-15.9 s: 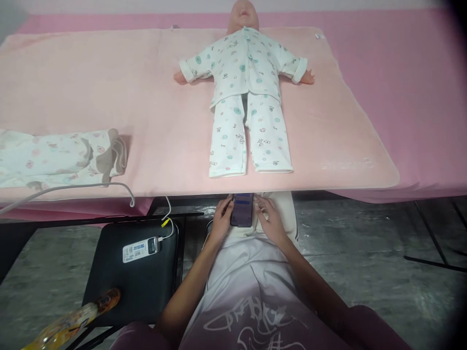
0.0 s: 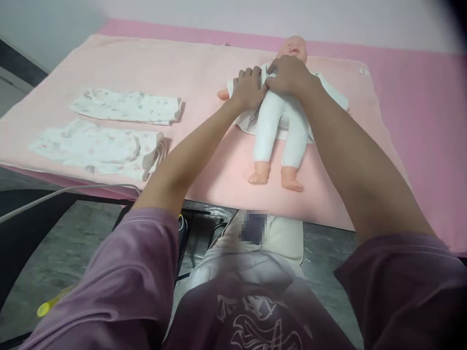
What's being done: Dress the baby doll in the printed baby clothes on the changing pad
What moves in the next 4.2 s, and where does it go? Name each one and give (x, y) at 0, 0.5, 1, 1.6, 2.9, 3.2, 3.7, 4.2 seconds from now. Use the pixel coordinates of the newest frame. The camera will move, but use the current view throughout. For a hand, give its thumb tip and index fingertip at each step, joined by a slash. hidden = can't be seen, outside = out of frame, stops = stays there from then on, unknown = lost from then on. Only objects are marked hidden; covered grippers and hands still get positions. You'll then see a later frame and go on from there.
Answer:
baby doll: (286, 100) (285, 97) (302, 95) (296, 98) (295, 99) (295, 98) (291, 99) (291, 97)
printed baby shirt: (281, 105) (298, 95) (277, 107) hidden (322, 116) (323, 118) (311, 118) (315, 113)
left hand: (265, 84)/(261, 74) (274, 78)/(262, 77) (249, 62)/(247, 81) unknown
right hand: (269, 80)/(270, 72) (262, 89)/(271, 72) (289, 69)/(297, 48) (276, 77)/(285, 59) (307, 96)/(312, 88) (317, 90)/(314, 84) (327, 98)/(317, 92) (328, 79)/(328, 95)

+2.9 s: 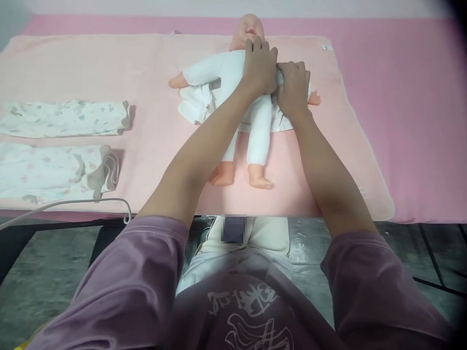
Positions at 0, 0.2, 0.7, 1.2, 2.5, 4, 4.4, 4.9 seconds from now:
baby doll: (247, 89) (246, 89) (239, 91) (238, 95) (240, 93) (416, 108) (449, 123) (440, 124)
printed baby shirt: (270, 107) (272, 108) (265, 109) (262, 105) (258, 95) stops
left hand: (268, 88)/(271, 57) (264, 84)/(268, 55) (257, 69)/(250, 47) (267, 70)/(266, 47) (255, 71)/(260, 44) (385, 79)/(339, 100) (400, 93)/(398, 87) (298, 96)/(292, 85)
right hand: (265, 84)/(270, 74) (275, 76)/(271, 69) (289, 83)/(277, 78) (283, 63)/(288, 80) (295, 88)/(298, 66) unknown

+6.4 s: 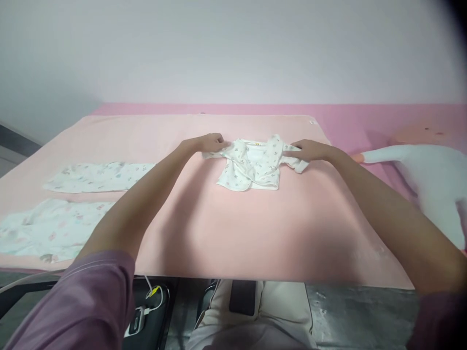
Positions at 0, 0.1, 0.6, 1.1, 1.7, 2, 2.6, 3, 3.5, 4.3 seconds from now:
left hand: (233, 148)/(222, 146) (227, 146)/(218, 143) (228, 137)/(227, 133) (242, 143)/(244, 140) (246, 157)/(246, 150) (245, 179)/(243, 178) (227, 166)/(227, 167) (244, 147)/(248, 144) (248, 158)/(248, 147) (258, 142)/(255, 145)
right hand: (279, 154)/(295, 156) (285, 147)/(300, 150) (276, 145)/(273, 136) (268, 148)/(267, 143) (262, 164)/(264, 160) (260, 178)/(261, 181) (274, 178)/(265, 172) (260, 149)/(261, 146) (254, 180)/(252, 161) (257, 182)/(257, 186)

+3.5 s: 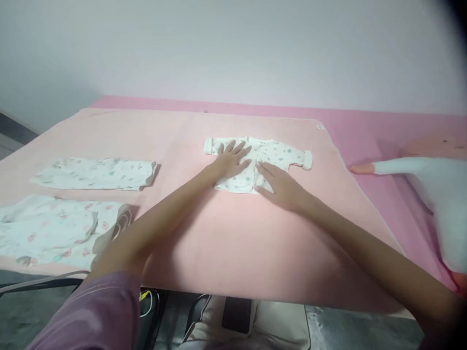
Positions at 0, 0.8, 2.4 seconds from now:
left hand: (250, 162)/(251, 150) (262, 145)/(259, 148) (250, 143)/(235, 147)
right hand: (256, 186)/(254, 166) (259, 188)/(259, 193) (264, 147)/(269, 149)

